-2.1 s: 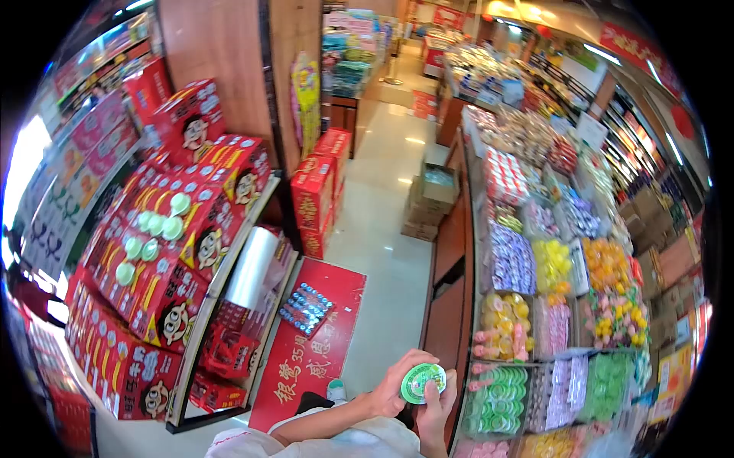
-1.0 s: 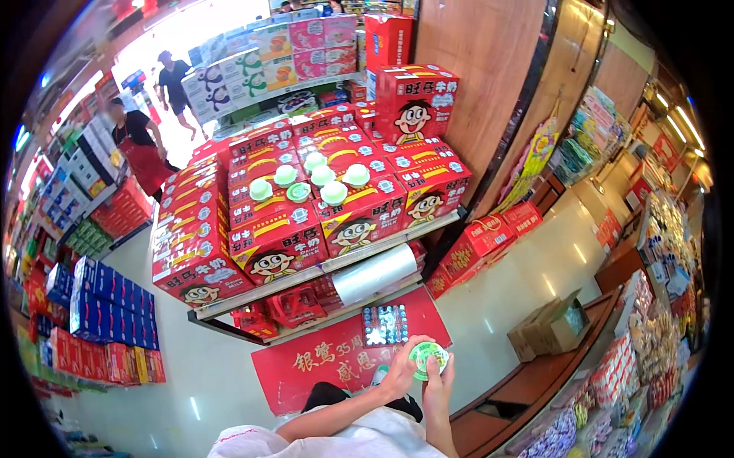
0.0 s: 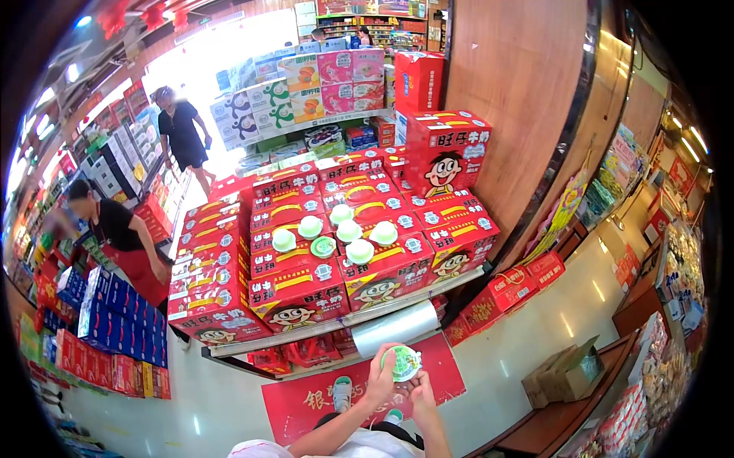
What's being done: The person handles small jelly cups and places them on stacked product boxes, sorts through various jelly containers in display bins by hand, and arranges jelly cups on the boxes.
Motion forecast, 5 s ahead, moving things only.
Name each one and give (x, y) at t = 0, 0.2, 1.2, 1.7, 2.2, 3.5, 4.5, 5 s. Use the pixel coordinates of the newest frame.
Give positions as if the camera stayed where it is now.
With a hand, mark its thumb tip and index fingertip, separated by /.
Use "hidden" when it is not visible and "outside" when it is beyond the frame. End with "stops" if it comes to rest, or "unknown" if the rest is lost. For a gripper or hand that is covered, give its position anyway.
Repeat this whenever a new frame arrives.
green jelly cup: (401, 363) (373, 340) (306, 253) (313, 250) stops
left hand: (390, 350)/(400, 347) (368, 331)/(372, 327) (305, 254)/(298, 242) (304, 252)/(304, 244) (305, 251)/(314, 252) (315, 256)/(312, 247) stops
right hand: (419, 388)/(405, 374) (384, 363)/(379, 356) (303, 264)/(319, 250) (307, 258)/(324, 249) (312, 255)/(330, 242) (308, 254)/(332, 239) (308, 255)/(326, 235) (309, 255)/(330, 240)

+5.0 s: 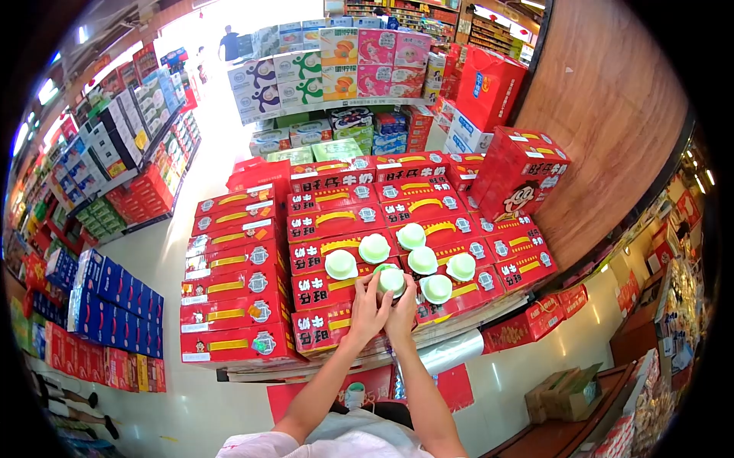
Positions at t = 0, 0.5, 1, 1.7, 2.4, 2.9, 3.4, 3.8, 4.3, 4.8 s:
green jelly cup: (391, 281) (389, 277) (390, 276) (388, 269) stops
left hand: (389, 294)/(378, 273) (390, 295)/(376, 271) (391, 296)/(375, 270) (393, 295)/(374, 269) (391, 296)/(376, 272) (391, 297)/(378, 276) (392, 298)/(386, 286) (392, 299)/(387, 287) (392, 298)/(387, 287) (405, 329)/(404, 319)
right hand: (379, 290)/(405, 273) (381, 292)/(407, 269) (382, 289)/(403, 279) (381, 292)/(393, 284) (377, 295)/(383, 274) (385, 293)/(387, 286) (392, 294)/(391, 291) (393, 295)/(391, 291) (392, 296)/(390, 291) (401, 349)/(410, 322)

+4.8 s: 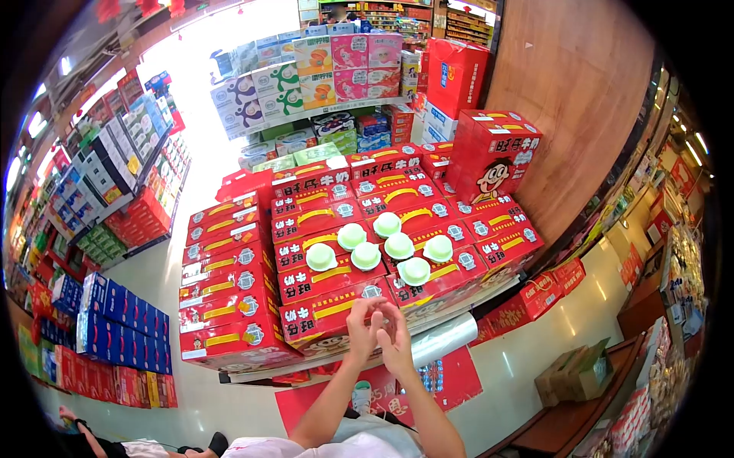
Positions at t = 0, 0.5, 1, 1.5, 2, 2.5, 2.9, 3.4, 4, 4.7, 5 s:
left hand: (381, 310)/(381, 301) (398, 360)/(423, 310) (436, 388)/(453, 329) (500, 404)/(516, 346) unknown
right hand: (378, 329)/(387, 304) (450, 371)/(465, 316) unknown

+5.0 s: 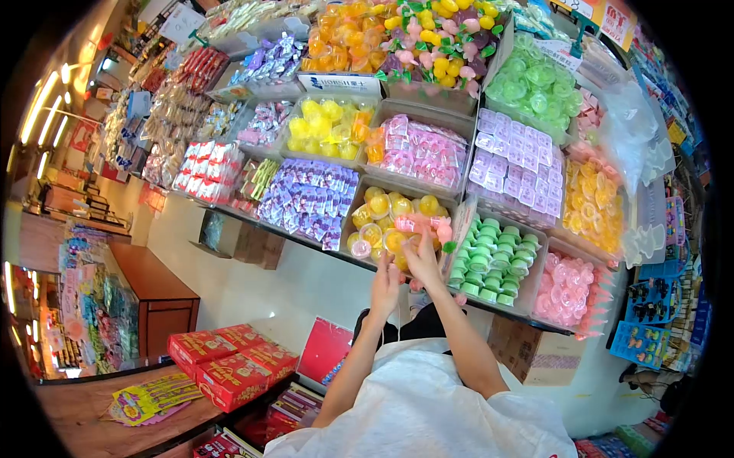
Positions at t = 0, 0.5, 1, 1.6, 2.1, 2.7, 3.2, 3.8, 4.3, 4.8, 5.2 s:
pink cone-shaped jelly: (408, 223) (408, 223) (405, 223) (400, 205) (388, 218) (369, 248) (361, 266) (370, 263) hidden hidden hidden
pink cone-shaped jelly: hidden hidden hidden hidden (413, 221) (413, 221) (413, 221) (406, 216) (413, 215) (374, 214) (355, 246)
left hand: (392, 262)/(387, 250) (409, 246)/(404, 241) (411, 237)/(406, 229) (406, 238)/(404, 231) (375, 255)/(378, 250) (346, 263)/(349, 265) (356, 261)/(355, 259) (374, 266)/(371, 262) (382, 245)/(371, 239) (382, 234)/(377, 224) (365, 244)/(357, 239)
right hand: (404, 245)/(419, 224) (408, 232)/(414, 216) (416, 226)/(418, 216) (400, 216)/(409, 206) (376, 231)/(379, 221) (374, 256)/(375, 236) (384, 249)/(387, 237) (411, 230)/(409, 215) (414, 222)/(413, 217) (374, 222)/(373, 216) (357, 236)/(362, 232)

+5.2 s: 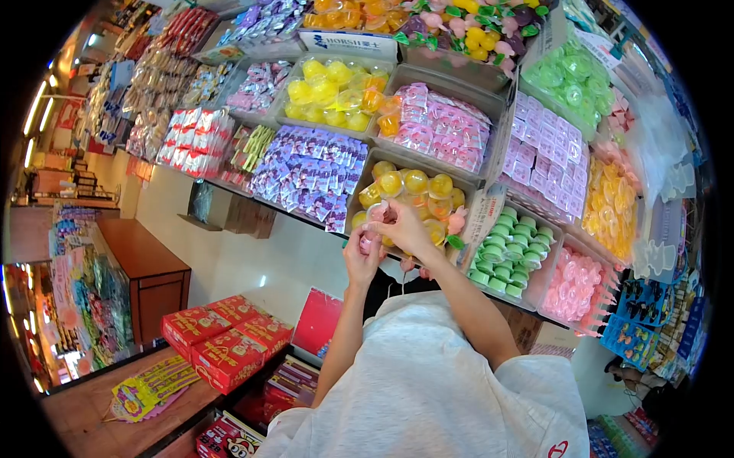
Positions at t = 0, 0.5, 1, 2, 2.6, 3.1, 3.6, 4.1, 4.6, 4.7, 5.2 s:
pink cone-shaped jelly: (369, 238) (356, 242) (348, 248) hidden (354, 242) stops
pink peach-shaped jelly with green leaf: (456, 224) (456, 224) (456, 224) (459, 216) (445, 189) (490, 26) outside (473, 2) hidden hidden hidden
left hand: (377, 233)/(368, 226) (358, 244)/(355, 241) (353, 245)/(350, 237) (370, 247)/(361, 237) (437, 212)/(433, 181) (477, 156)/(468, 127) (419, 205)/(413, 194) (408, 224)/(399, 211) (375, 204)/(359, 185) (375, 202)/(362, 188) (380, 204)/(373, 201)
right hand: (370, 225)/(375, 219) (358, 233)/(357, 220) (349, 244)/(352, 242) (447, 228)/(446, 216) (436, 183)/(435, 192) (479, 27)/(491, 20) outside (470, 10)/outside (448, 109)/(457, 73) (431, 166)/(436, 135) (421, 236)/(421, 217)

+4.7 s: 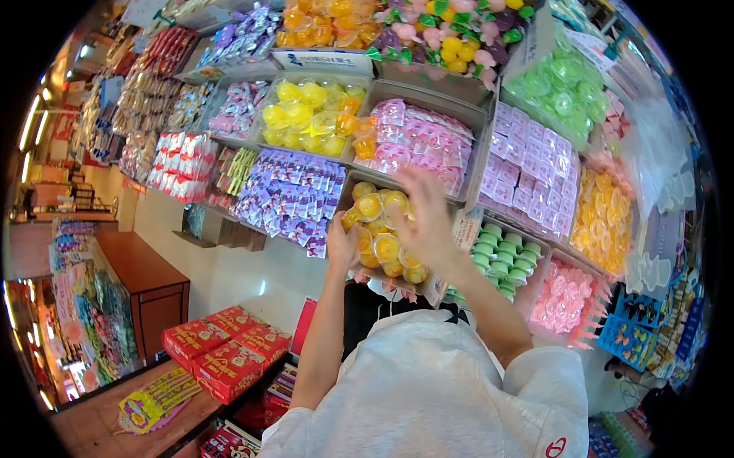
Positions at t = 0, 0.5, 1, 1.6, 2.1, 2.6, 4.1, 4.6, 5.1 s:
small orange jelly cup: hidden (397, 254) (443, 253) (590, 247) (612, 228) hidden hidden hidden hidden
small pink jelly cup: (349, 256) (349, 256) (349, 256) (349, 256) (349, 256) (349, 254) (337, 254) (351, 254) (469, 295)
left hand: (354, 226)/(341, 212) (358, 230)/(351, 227) (434, 267)/(429, 256) (581, 279)/(585, 252) (534, 281)/(535, 270) (356, 244)/(357, 239) (347, 266)/(338, 250) (357, 259)/(363, 246) (466, 302)/(474, 292)
right hand: (394, 206)/(397, 176) (395, 266)/(395, 246) (441, 273)/(453, 256) (583, 240)/(594, 241) (606, 224)/(618, 222) (605, 234)/(620, 234) (354, 268)/(347, 257) (360, 262)/(359, 255) (475, 303)/(479, 295)

